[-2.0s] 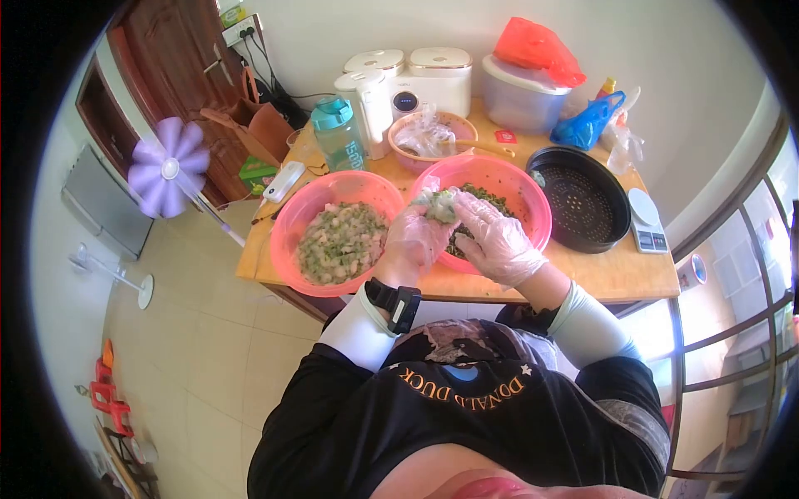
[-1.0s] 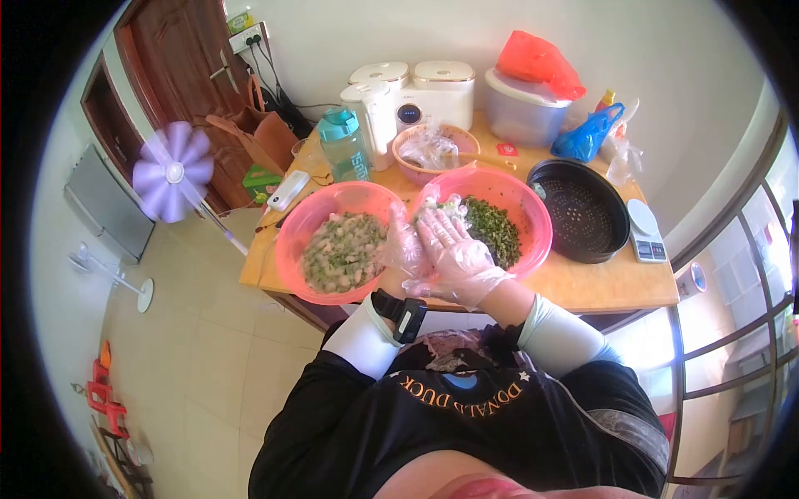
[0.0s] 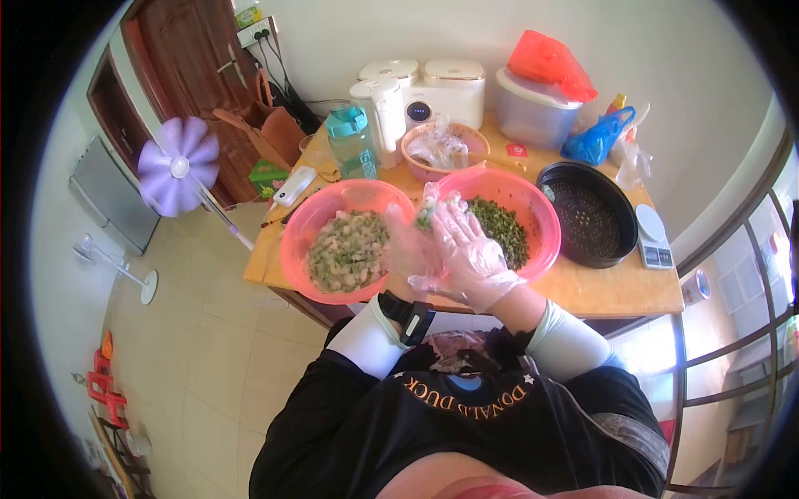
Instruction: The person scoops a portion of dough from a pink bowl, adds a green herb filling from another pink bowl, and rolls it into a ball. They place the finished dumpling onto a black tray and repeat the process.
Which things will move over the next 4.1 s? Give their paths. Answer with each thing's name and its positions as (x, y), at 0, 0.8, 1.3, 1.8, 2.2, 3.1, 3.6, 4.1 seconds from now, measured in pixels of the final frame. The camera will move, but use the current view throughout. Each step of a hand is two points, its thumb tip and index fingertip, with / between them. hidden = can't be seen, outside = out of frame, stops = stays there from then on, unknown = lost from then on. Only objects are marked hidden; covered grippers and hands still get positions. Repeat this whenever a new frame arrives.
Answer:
green-flecked dough dumpling: (431, 216) (435, 217) (437, 216) (449, 213) (453, 213) (450, 215) (457, 216) (463, 219)
pinch of chopped green herb filling: hidden hidden hidden hidden (489, 223) (452, 215) (455, 214) (463, 218)
left hand: (388, 210)/(441, 190) (390, 205)/(440, 191) (389, 205)/(430, 188) (400, 198)/(443, 184) (413, 198)/(449, 183) (435, 192)/(460, 183) (438, 193)/(456, 189) (458, 191)/(473, 189)
right hand: (417, 286)/(439, 211) (437, 247)/(455, 187) (500, 255)/(485, 240) (486, 247)/(481, 228) (494, 233)/(487, 227) (465, 210)/(461, 207) (480, 226)/(478, 210) (476, 239)/(472, 218)

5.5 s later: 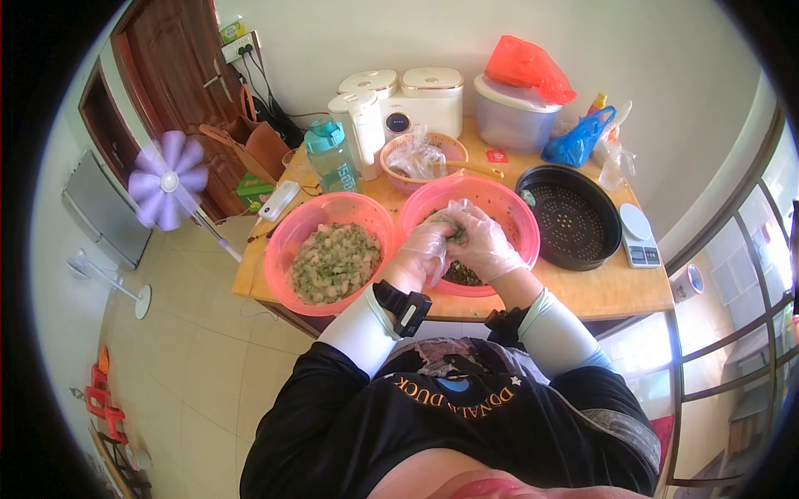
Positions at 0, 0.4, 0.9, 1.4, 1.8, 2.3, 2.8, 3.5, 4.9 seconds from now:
left hand: (455, 226)/(463, 209) (449, 213)/(466, 205) (449, 203)/(465, 209) (435, 197)/(454, 201) (441, 200)/(458, 204) (452, 206)/(458, 209) (457, 211)/(462, 211) (427, 203)/(458, 203) (427, 201)/(459, 201)

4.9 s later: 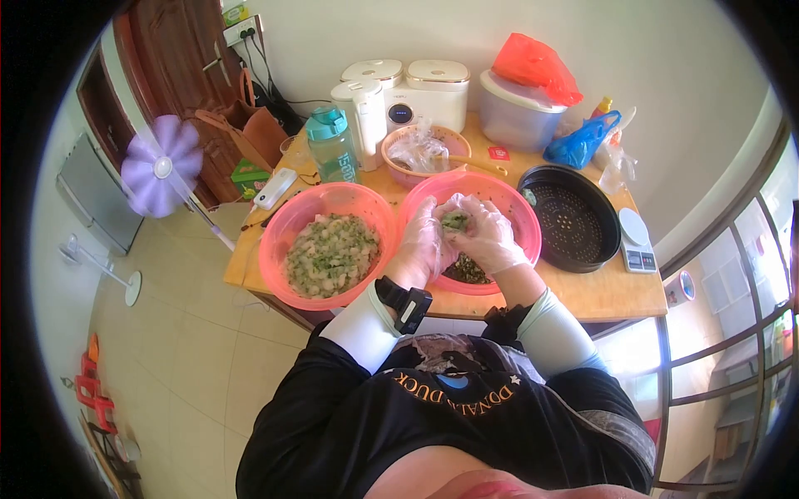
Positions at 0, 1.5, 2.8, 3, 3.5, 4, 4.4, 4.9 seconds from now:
left hand: (431, 196)/(464, 198) (442, 200)/(463, 198) (447, 200)/(465, 195) (445, 201)/(466, 198) (426, 191)/(465, 196) (428, 187)/(479, 206) (441, 198)/(469, 206) (433, 204)/(450, 202)
right hand: (454, 237)/(459, 205) (461, 231)/(451, 210) (453, 234)/(454, 209) (452, 234)/(451, 213) (462, 227)/(458, 201) (465, 225)/(455, 215) (460, 221)/(450, 210) (460, 236)/(449, 210)

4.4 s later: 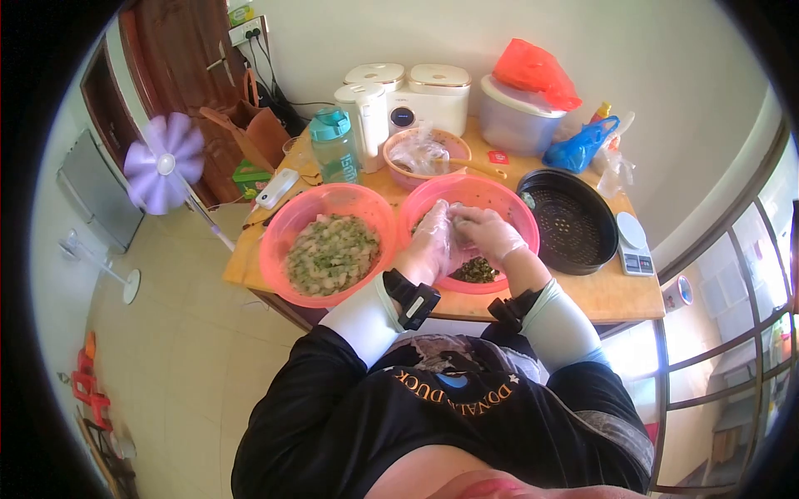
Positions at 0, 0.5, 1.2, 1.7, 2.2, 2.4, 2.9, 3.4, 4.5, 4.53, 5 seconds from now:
green-flecked dough dumpling: (459, 226) (447, 228) (453, 223) (450, 232) (449, 229) (446, 229) (442, 228) (443, 229) hidden hidden (451, 213)
left hand: (441, 199)/(469, 207) (434, 205)/(451, 203) (445, 204)/(459, 202) (437, 201)/(457, 199) (442, 202)/(455, 200) (443, 203)/(455, 201) (436, 202)/(447, 195) (435, 203)/(456, 199) (449, 188)/(470, 188) (449, 190)/(469, 188) (439, 188)/(455, 178)
right hand: (460, 221)/(450, 211) (460, 236)/(449, 210) (450, 239)/(450, 232) (444, 241)/(440, 227) (452, 235)/(449, 232) (445, 235)/(443, 230) (454, 226)/(455, 225) (435, 228)/(435, 207) (449, 212)/(443, 198) (450, 212)/(444, 198) (463, 175)/(453, 180)

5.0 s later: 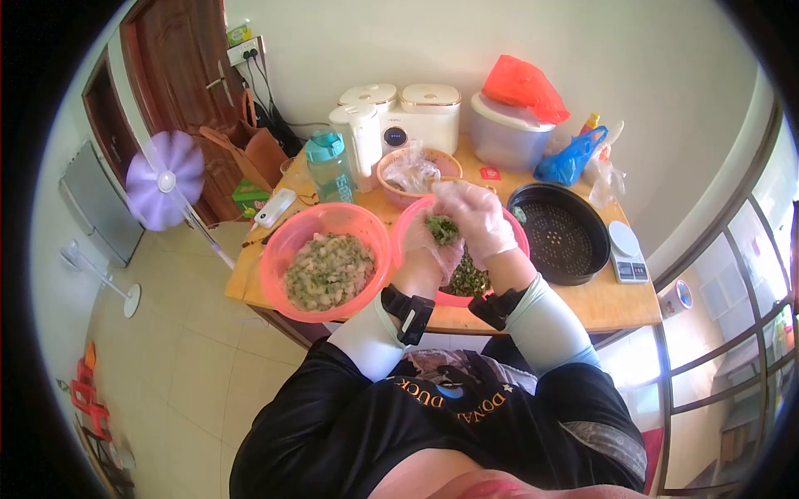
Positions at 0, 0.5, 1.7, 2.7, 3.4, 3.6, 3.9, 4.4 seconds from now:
green-flecked dough dumpling: (441, 230) (434, 237) (428, 232) (426, 234) (424, 234) (424, 234) (427, 233) (463, 233)
left hand: (429, 206)/(444, 195) (427, 213)/(445, 204) (422, 206)/(431, 204) (420, 215)/(431, 206) (421, 203)/(432, 210) (419, 202)/(429, 208) (407, 206)/(432, 203) (409, 202)/(445, 195)
right hand: (449, 192)/(441, 198) (419, 225)/(428, 223) (446, 222)/(437, 219) (437, 239)/(429, 234) (440, 258)/(431, 245) (442, 257)/(433, 245) (452, 230)/(453, 212) (479, 209)/(457, 213)

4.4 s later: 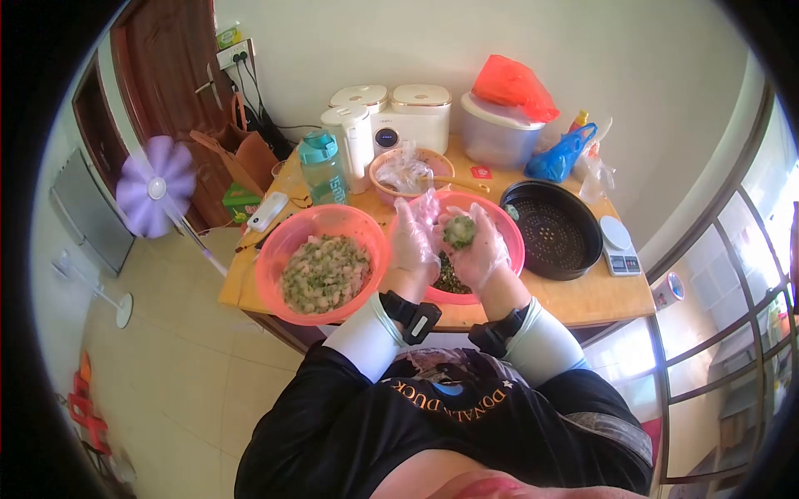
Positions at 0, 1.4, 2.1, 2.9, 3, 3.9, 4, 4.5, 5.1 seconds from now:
green-flecked dough dumpling: (459, 231) hidden (477, 223) (448, 240) (443, 243) (438, 244) (437, 244) (441, 250) (526, 187)
left hand: (405, 201)/(440, 194) (423, 219)/(450, 210) (428, 198)/(467, 198) (447, 220)/(463, 219) (434, 224)/(452, 213) (419, 216)/(452, 198) (410, 213)/(450, 197) (414, 217)/(458, 222) (443, 221)/(440, 211)
right hand: (474, 207)/(453, 211) (438, 237)/(430, 223) (480, 196)/(473, 200) (433, 236)/(433, 227) (449, 216)/(437, 204) (430, 243)/(420, 225) (438, 234)/(429, 217) (447, 265)/(426, 243) (519, 186)/(518, 170)

